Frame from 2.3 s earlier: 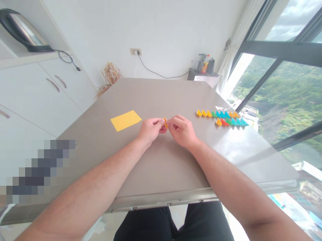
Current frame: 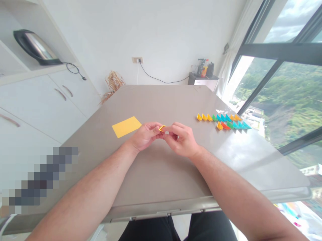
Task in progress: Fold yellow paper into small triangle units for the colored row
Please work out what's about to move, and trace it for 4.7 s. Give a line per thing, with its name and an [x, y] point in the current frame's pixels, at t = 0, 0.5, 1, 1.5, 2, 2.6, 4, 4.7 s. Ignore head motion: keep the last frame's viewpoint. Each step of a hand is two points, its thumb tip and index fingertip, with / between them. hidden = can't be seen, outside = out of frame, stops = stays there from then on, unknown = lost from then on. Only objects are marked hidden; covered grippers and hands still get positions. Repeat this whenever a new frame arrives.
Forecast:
left hand: [162, 128]/[165, 131] [166, 126]/[166, 123] [168, 127]/[169, 124] [167, 128]/[169, 124] [168, 128]/[170, 125] [167, 126]/[168, 125] [168, 126]/[166, 131] [166, 124]/[165, 127]
right hand: [168, 136]/[162, 134] [165, 129]/[162, 129] [167, 128]/[167, 130] [168, 127]/[168, 130] [168, 127]/[170, 130] [166, 127]/[168, 132] [168, 127]/[170, 131] [166, 130]/[165, 130]

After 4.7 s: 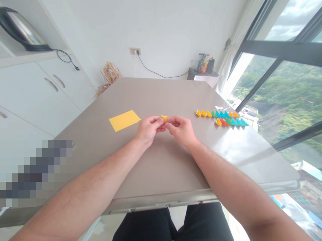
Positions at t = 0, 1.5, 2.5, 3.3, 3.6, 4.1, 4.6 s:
right hand: [166, 125]/[165, 124] [166, 122]/[170, 120] [165, 120]/[168, 125] stops

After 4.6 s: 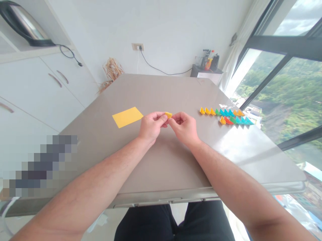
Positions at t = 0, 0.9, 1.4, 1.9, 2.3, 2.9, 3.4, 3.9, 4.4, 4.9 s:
small folded yellow paper: [168, 115] [168, 114] [171, 119] [170, 120] [171, 120] [169, 119] [169, 118] [170, 120] [171, 123] [172, 125]
left hand: [169, 115]/[168, 116] [167, 115]/[167, 118] [170, 122]/[170, 126] [169, 122]/[171, 126] [169, 125]/[172, 130] [169, 121]/[168, 123] [167, 118]/[167, 121] [173, 119]/[169, 122] [174, 122]/[169, 125] [174, 124]/[169, 127]
right hand: [169, 120]/[171, 122] [170, 118]/[172, 118] [175, 122]/[176, 124] [175, 121]/[174, 124] [176, 121]/[176, 126] [175, 120]/[173, 123] [175, 118]/[174, 120] [170, 120]/[173, 123] [172, 122]/[174, 124] [171, 124]/[174, 124]

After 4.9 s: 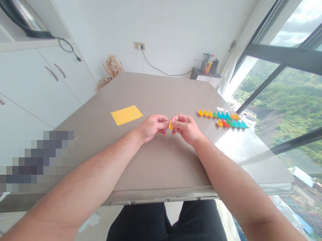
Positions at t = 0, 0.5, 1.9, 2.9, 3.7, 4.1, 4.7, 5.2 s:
small folded yellow paper: [171, 125] [170, 120] [168, 115] [167, 118] [168, 120] hidden hidden hidden
left hand: [173, 124]/[168, 127] [171, 118]/[168, 123] [170, 115]/[167, 118] [170, 122]/[169, 125] [168, 122]/[170, 128] [169, 122]/[171, 127] [170, 122]/[170, 125] [170, 118]/[168, 124]
right hand: [170, 124]/[173, 124] [169, 121]/[172, 125] [170, 120]/[171, 120] [170, 122]/[168, 121] [171, 122]/[166, 123] [172, 122]/[165, 124] [172, 122]/[164, 123] [170, 123]/[163, 121]

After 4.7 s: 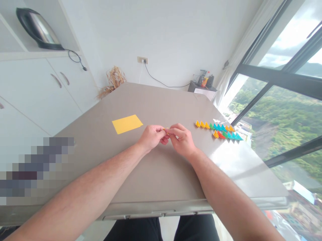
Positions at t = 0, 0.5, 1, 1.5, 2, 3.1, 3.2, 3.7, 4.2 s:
left hand: [169, 131]/[169, 135] [170, 128]/[167, 134] [167, 131]/[166, 136] [170, 131]/[170, 129] [171, 131]/[170, 129] [166, 124]/[164, 125] [165, 123]/[164, 124] [165, 124]/[164, 125] [169, 128]/[169, 128]
right hand: [171, 132]/[164, 133] [170, 133]/[163, 131] [168, 133]/[162, 134] [170, 131]/[173, 131] [169, 132]/[170, 133] [174, 130]/[172, 129] [174, 131]/[171, 129] [172, 130]/[168, 130] [170, 131]/[168, 134]

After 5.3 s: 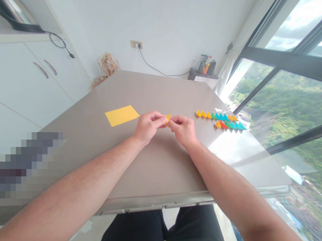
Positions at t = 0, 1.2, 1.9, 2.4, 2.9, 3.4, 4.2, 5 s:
small folded yellow paper: [168, 119] [165, 121] [169, 118] [168, 119] [163, 122] [162, 125] [168, 122] [170, 117]
right hand: [167, 121]/[168, 126] [164, 124]/[169, 129] [169, 121]/[170, 124] [169, 123]/[167, 124] [167, 124]/[167, 125] [167, 125]/[165, 128] [169, 122]/[170, 125] [169, 118]/[175, 124]

